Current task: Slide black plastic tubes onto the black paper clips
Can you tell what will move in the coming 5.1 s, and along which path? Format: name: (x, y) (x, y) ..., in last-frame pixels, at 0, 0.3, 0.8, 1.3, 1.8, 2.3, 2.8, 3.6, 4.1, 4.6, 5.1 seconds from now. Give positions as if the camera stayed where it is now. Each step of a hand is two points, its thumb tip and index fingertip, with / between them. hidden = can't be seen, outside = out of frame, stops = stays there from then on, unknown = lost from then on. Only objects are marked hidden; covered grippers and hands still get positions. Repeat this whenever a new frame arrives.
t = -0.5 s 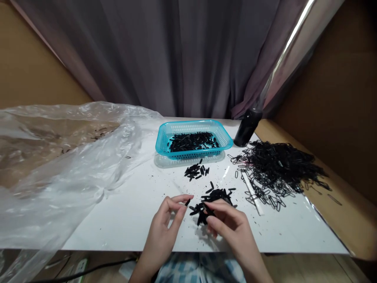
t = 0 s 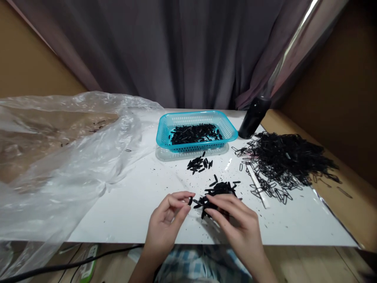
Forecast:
slim black craft knife: (217, 208) (213, 211) (206, 211) (207, 212) (207, 210) (207, 210) (209, 210) (209, 211) (229, 209) (232, 207) (228, 207)
small black plastic tube: (190, 201) (190, 203) (189, 203) (190, 204) (189, 204) (190, 203) (190, 202) (190, 203) (187, 189) hidden hidden
small black plastic tube: (196, 201) (196, 201) (196, 201) (196, 201) (196, 201) (196, 201) (196, 201) (196, 201) (196, 201) (196, 201) (197, 193)
left hand: (187, 202)/(182, 213) (187, 204)/(184, 212) (187, 204)/(185, 210) (187, 206)/(187, 211) (186, 205)/(186, 210) (189, 203)/(184, 210) (186, 204)/(183, 210) (189, 202)/(184, 211) (184, 193)/(182, 196) (191, 196)/(195, 191) (194, 195)/(195, 193)
right hand: (210, 209)/(205, 199) (207, 212)/(200, 203) (206, 214)/(198, 206) (208, 215)/(199, 210) (207, 215)/(200, 208) (207, 213)/(199, 206) (208, 212)/(199, 206) (209, 213)/(200, 208) (220, 208)/(216, 201) (223, 205)/(220, 198) (220, 206)/(217, 198)

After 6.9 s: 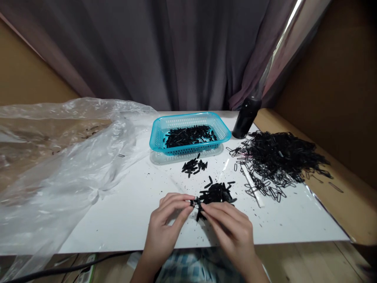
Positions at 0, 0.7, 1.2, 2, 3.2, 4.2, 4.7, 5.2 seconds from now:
right hand: (209, 215)/(200, 207) (215, 214)/(201, 205) (218, 216)/(204, 209) (216, 214)/(204, 208) (214, 216)/(204, 207) stops

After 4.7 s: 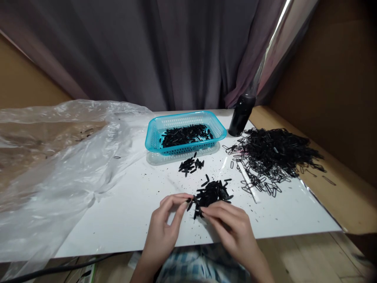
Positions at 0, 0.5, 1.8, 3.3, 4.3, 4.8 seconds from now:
slim black craft knife: (208, 215) (208, 211) (215, 217) (215, 210) (217, 211) (218, 212)
small black plastic tube: (190, 204) (192, 204) (186, 196) (194, 182) stops
left hand: (186, 205)/(190, 208) (188, 206)/(191, 211) (179, 200)/(180, 198) (193, 208)/(190, 198) (186, 210)/(180, 225) (190, 213)/(191, 221)
right hand: (211, 214)/(200, 211) (209, 212)/(200, 208) (209, 218)/(203, 209) (210, 213)/(203, 206) (212, 212)/(206, 204) (211, 215)/(206, 206)

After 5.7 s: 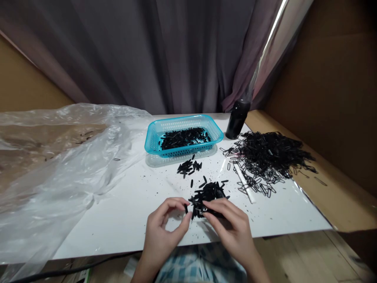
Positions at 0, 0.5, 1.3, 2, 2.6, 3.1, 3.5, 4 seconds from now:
slim black craft knife: (213, 211) (213, 210) (211, 213) (211, 214) (209, 214) (206, 213) stops
left hand: (185, 212)/(182, 214) (188, 208)/(193, 204) (190, 211)/(190, 204) (192, 212)/(194, 202) (191, 211)/(193, 205) stops

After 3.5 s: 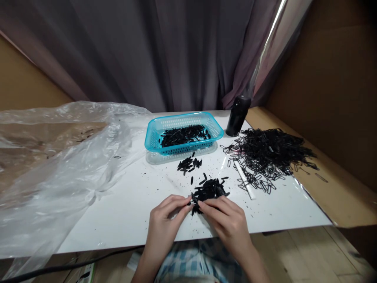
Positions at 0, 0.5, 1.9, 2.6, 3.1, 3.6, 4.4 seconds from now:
slim black craft knife: (205, 208) (206, 208) (218, 206) (207, 209) (207, 210) (208, 209) (206, 215)
left hand: (190, 205)/(193, 203) (190, 204)/(193, 203) (191, 205)/(190, 194) (193, 207)/(195, 204) stops
right hand: (210, 210)/(196, 203) (209, 209)/(198, 203) (211, 207)/(204, 200) (208, 211)/(199, 204) (209, 211)/(199, 205) (211, 210)/(200, 205) (212, 217)/(198, 212)

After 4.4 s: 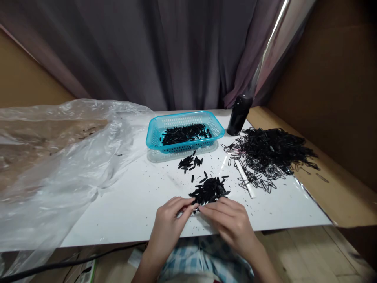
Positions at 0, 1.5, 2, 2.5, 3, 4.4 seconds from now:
slim black craft knife: (206, 212) (228, 210) (228, 209) (228, 211) (229, 213) (225, 198)
small black plastic tube: (194, 204) (191, 178) (190, 179) (184, 177) hidden (185, 175)
left hand: (194, 204)/(196, 203) (187, 185)/(192, 182) (187, 183)/(186, 183) (188, 183)/(193, 176) (199, 180)/(202, 184) (207, 202)/(204, 201)
right hand: (212, 215)/(198, 209) (233, 213)/(224, 206) (233, 213)/(224, 206) (233, 214)/(225, 207) (234, 215)/(226, 209) (226, 201)/(220, 195)

